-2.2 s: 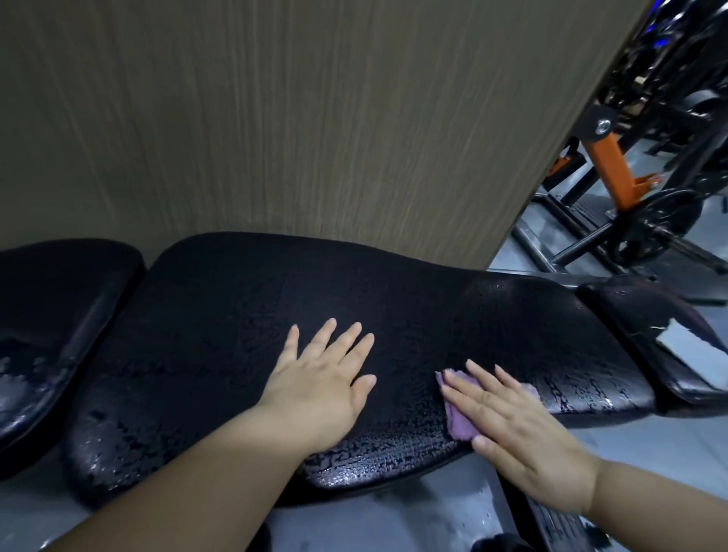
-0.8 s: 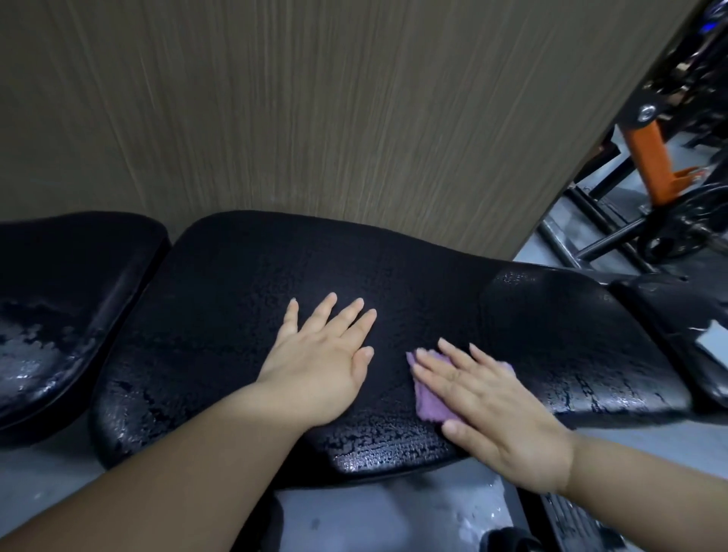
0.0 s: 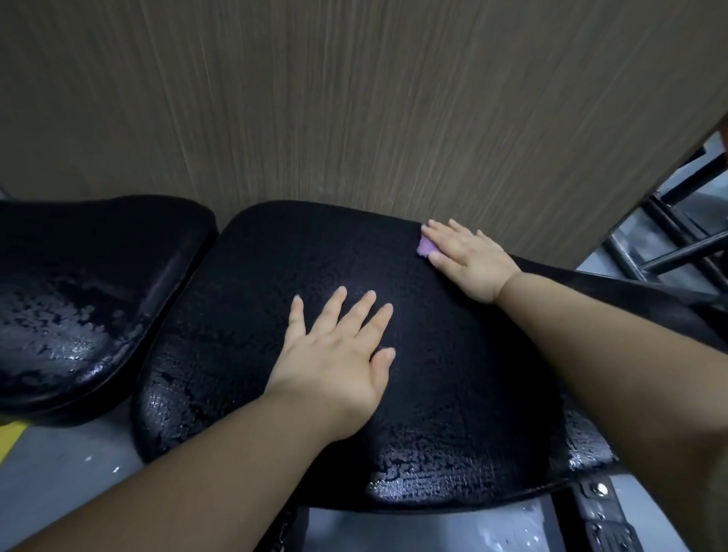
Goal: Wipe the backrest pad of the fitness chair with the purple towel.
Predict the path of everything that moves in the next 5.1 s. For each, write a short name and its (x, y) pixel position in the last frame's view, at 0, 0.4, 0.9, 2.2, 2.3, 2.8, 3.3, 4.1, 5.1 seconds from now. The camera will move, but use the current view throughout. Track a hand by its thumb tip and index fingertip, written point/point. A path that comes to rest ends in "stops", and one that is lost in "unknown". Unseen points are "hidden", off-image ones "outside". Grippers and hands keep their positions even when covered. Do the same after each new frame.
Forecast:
purple towel: (428, 245) (426, 259) (421, 454) (378, 251) (378, 232) (371, 272) (345, 447) (327, 230) (238, 357)
left hand: (388, 340)/(389, 290) (388, 339)/(387, 291) (376, 348)/(379, 302) (338, 381)/(338, 341) (333, 384)/(326, 363) (340, 375)/(342, 317) (274, 411)/(266, 345) (278, 404)/(277, 334) (204, 402)/(204, 322)
right hand: (431, 253)/(425, 226) (429, 269)/(426, 237) (430, 490)/(403, 410) (383, 253)/(376, 225) (383, 234)/(377, 211) (373, 279)/(372, 242) (352, 478)/(335, 416) (330, 233)/(330, 209) (243, 365)/(223, 314)

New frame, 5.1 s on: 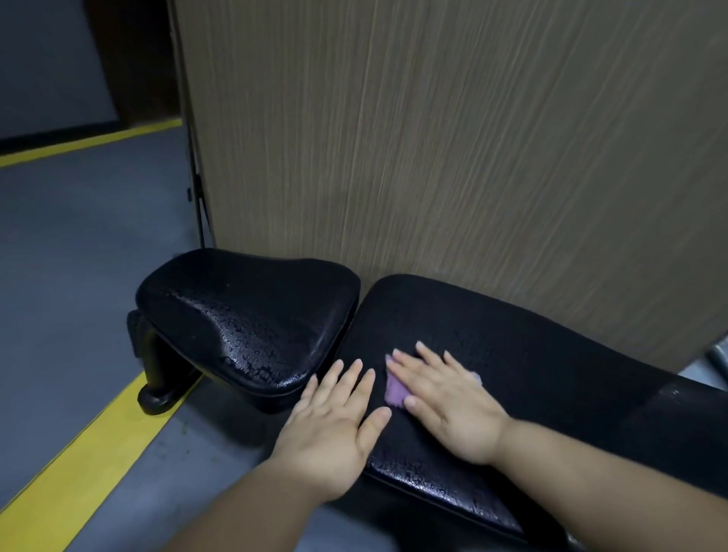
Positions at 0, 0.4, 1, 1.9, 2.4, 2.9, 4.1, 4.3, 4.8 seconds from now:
purple towel: (397, 386) (409, 295) (376, 383) (385, 281) (349, 320) (337, 382) (646, 485) (677, 472) (539, 488)
left hand: (394, 407)/(374, 356) (389, 398)/(380, 355) (386, 420)/(361, 355) (374, 398)/(366, 345) (365, 407)/(346, 348) (342, 396)/(324, 358) (426, 431)/(405, 379) (430, 436)/(411, 384) (448, 465)/(426, 406)
right hand: (403, 392)/(387, 353) (415, 297)/(412, 278) (381, 393)/(367, 354) (391, 283)/(389, 267) (356, 318)/(348, 299) (335, 387)/(322, 358) (678, 521)/(634, 441) (692, 485)/(688, 445) (538, 546)/(540, 469)

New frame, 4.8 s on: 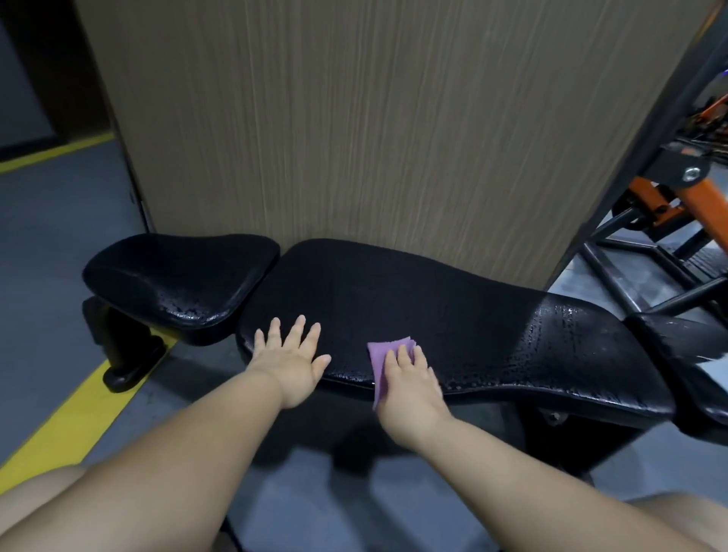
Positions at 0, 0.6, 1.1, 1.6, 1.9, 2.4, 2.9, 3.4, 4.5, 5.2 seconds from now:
purple towel: (387, 357) (356, 387) (497, 386) (368, 387) (417, 389) (508, 383) (459, 384) (540, 385) (520, 381) (616, 398)
left hand: (325, 351)/(314, 320) (343, 340)/(338, 315) (344, 341)/(340, 315) (344, 339)/(341, 314) (343, 341)/(340, 315) (345, 342)/(341, 314) (441, 358)/(424, 327) (448, 361)/(434, 325) (458, 362)/(436, 325) (456, 361)/(437, 323)
right hand: (382, 390)/(391, 347) (362, 427)/(358, 365) (497, 437)/(491, 358) (376, 411)/(369, 360) (424, 411)/(411, 356) (505, 445)/(505, 368) (472, 441)/(461, 363) (521, 417)/(531, 340) (508, 410)/(508, 332) (600, 429)/(608, 340)

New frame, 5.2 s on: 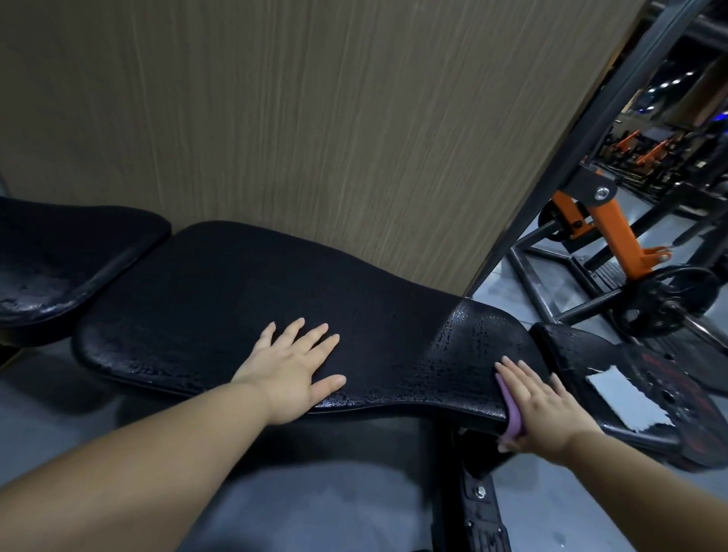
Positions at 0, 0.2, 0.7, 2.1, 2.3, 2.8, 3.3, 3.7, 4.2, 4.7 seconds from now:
purple towel: (511, 412) (492, 408) (435, 400) (539, 390) (538, 382) (520, 324) (531, 355) (531, 356) (512, 318) (529, 346)
left hand: (347, 375)/(338, 328) (344, 373)/(338, 329) (347, 380)/(340, 328) (360, 377)/(350, 328) (382, 361)/(372, 322) (389, 352)/(384, 314) stops
right hand: (493, 444)/(509, 352) (474, 442)/(494, 350) (422, 427)/(424, 342) (513, 388)/(534, 415) (514, 384)/(534, 397) (505, 322)/(510, 329) (507, 367)/(526, 357) (504, 367)/(525, 356) (492, 323)/(513, 314) (501, 356)/(523, 346)

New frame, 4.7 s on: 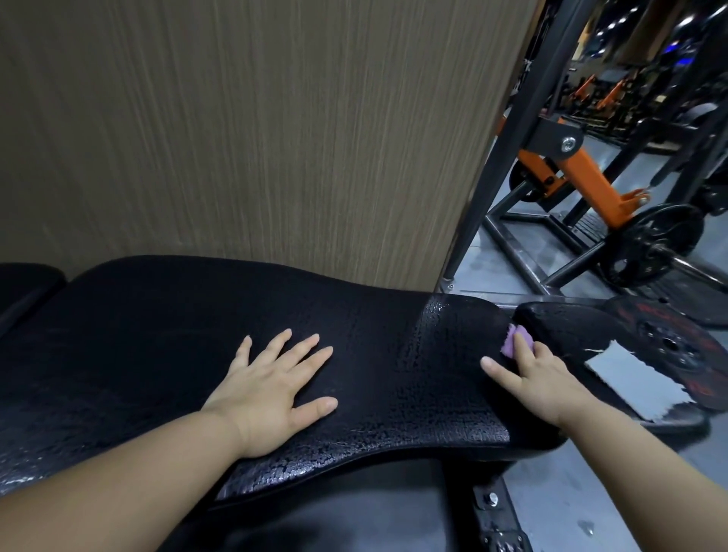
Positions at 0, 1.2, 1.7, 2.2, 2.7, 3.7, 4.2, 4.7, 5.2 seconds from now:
purple towel: (514, 340) (502, 322) (481, 303) (511, 333) (468, 295) (418, 297) (394, 298) (364, 294) (334, 289)
left hand: (332, 404)/(334, 341) (332, 399)/(333, 339) (334, 397)/(333, 338) (334, 398)/(335, 338) (335, 396)/(334, 338) (334, 395)/(332, 337) (335, 395)/(331, 337) (328, 392)/(334, 339) (190, 348)/(231, 304)
right hand: (483, 361)/(508, 338) (476, 329)/(496, 313) (461, 303)/(479, 302) (475, 354)/(504, 338) (454, 291)/(463, 299) (459, 284)/(471, 295) (396, 277)/(404, 295) (410, 277)/(423, 292) (329, 268)/(339, 291)

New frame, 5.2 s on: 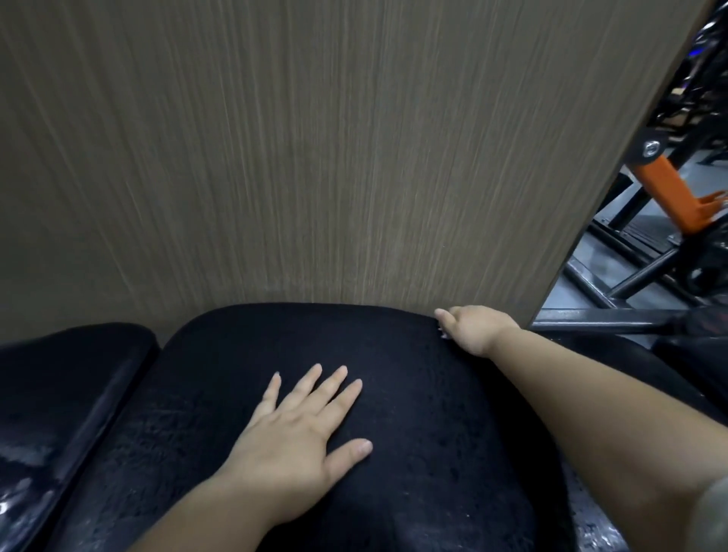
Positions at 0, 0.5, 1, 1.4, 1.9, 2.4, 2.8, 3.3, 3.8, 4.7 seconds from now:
purple towel: (442, 331) (372, 322) (304, 314) (298, 316) (290, 318) (282, 321) hidden hidden hidden (172, 338)
left hand: (368, 447)/(366, 369) (248, 457)/(289, 372) (254, 453)/(269, 378) (241, 465)/(252, 387) (242, 468)/(251, 390) (242, 468)/(253, 388) (233, 470)/(244, 391) (217, 459)/(214, 383) (195, 460)/(185, 383) (194, 461)/(186, 386)
right hand: (438, 308)/(444, 331) (429, 305)/(444, 317) (293, 294)/(312, 309) (416, 312)/(428, 317) (348, 295)/(373, 299) (265, 302)/(284, 311) (312, 299)/(335, 307) (179, 317)/(205, 316) (224, 304)/(244, 321) (160, 348)/(165, 336)

